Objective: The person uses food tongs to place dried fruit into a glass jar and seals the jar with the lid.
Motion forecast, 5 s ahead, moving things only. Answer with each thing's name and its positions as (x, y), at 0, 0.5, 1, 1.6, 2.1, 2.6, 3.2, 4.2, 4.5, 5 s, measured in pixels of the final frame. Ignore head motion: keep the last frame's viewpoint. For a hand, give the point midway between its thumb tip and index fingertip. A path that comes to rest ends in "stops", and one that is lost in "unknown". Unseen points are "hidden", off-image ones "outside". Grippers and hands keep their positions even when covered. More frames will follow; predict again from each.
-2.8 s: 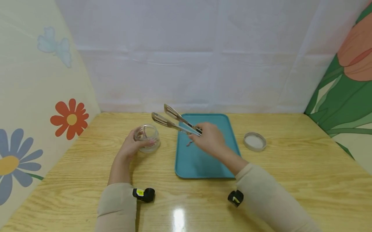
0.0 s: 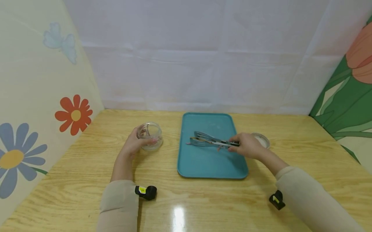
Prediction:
metal food tongs: (213, 140) (214, 142) (216, 143) (223, 138) (222, 129) (216, 120) (200, 115) (173, 122) (169, 125) (168, 129)
reddish dried fruit strip: (191, 143) (191, 141) (192, 142) (199, 137) (197, 124) (190, 114) (175, 109) (148, 115) (144, 120) (145, 125)
right hand: (221, 147) (222, 148) (224, 151) (232, 146) (230, 138) (224, 129) (209, 125) (180, 132) (176, 134) (175, 137)

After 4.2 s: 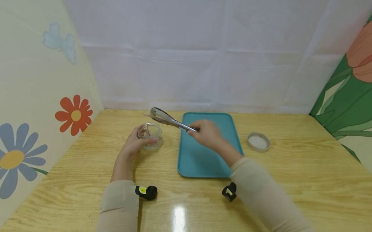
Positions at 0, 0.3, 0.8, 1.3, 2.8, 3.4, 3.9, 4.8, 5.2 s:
metal food tongs: (173, 122) (170, 125) (169, 129) (169, 130) (184, 116) (199, 112) (214, 113) (233, 119) (239, 125)
reddish dried fruit strip: (148, 115) (145, 120) (145, 125) hidden hidden hidden hidden hidden hidden
right hand: (180, 132) (176, 134) (175, 137) (176, 138) (191, 128) (205, 124) (220, 126) (239, 132) (246, 137)

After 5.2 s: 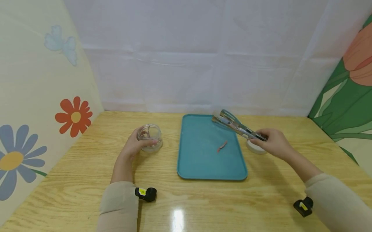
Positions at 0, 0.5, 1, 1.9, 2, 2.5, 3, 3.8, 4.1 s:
metal food tongs: (238, 127) (242, 138) (244, 146) (244, 148) (244, 148) (244, 150) (243, 150) (246, 147) (244, 142)
reddish dried fruit strip: (222, 146) (222, 146) (222, 146) (222, 146) (216, 149) (213, 147) (213, 145) (215, 143) (215, 139)
right hand: (245, 138) (249, 147) (252, 154) (253, 154) (253, 154) (252, 156) (251, 157) (253, 155) (253, 151)

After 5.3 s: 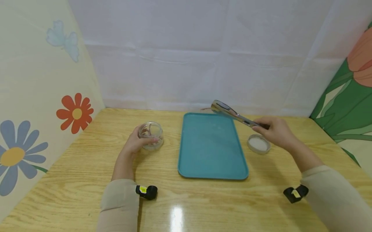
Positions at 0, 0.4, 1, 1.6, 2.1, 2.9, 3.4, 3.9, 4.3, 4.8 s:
metal food tongs: (237, 116) (226, 112) (205, 113) (193, 120) (182, 125) (174, 130) (174, 129) (177, 126) (179, 120) (189, 112)
reddish dried fruit strip: (207, 108) (194, 104) (174, 106) (163, 116) (155, 123) (149, 129) hidden hidden hidden hidden
right hand: (245, 127) (233, 123) (215, 124) (201, 128) (191, 132) (183, 138) (182, 138) (184, 133) (186, 131) (194, 125)

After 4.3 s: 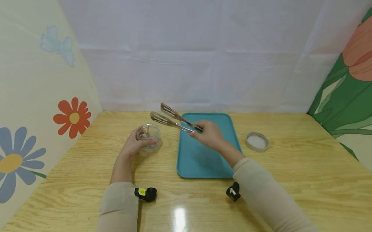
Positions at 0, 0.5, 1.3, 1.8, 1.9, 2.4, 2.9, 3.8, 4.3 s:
metal food tongs: (176, 121) (186, 112) (217, 99) (246, 101) (250, 102) (272, 108) (287, 116) (291, 130) (288, 134)
right hand: (184, 132) (191, 125) (218, 115) (243, 115) (248, 116) (268, 122) (283, 129) (288, 142) (286, 145)

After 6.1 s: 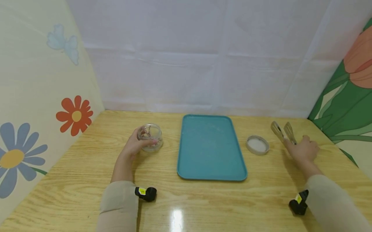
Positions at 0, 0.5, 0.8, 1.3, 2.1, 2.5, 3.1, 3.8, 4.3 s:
clear glass jar: (151, 138) (151, 138) (151, 138) (151, 138) (151, 138) (156, 134) (166, 128) (185, 130) (194, 131)
round jar lid: (257, 145) (257, 145) (257, 145) (257, 145) (258, 140) (257, 139) (254, 130) (226, 127) (220, 127)
right hand: (288, 138) (261, 138) (254, 148) (252, 149) (253, 143) (251, 140) (248, 131) (220, 130) (213, 129)

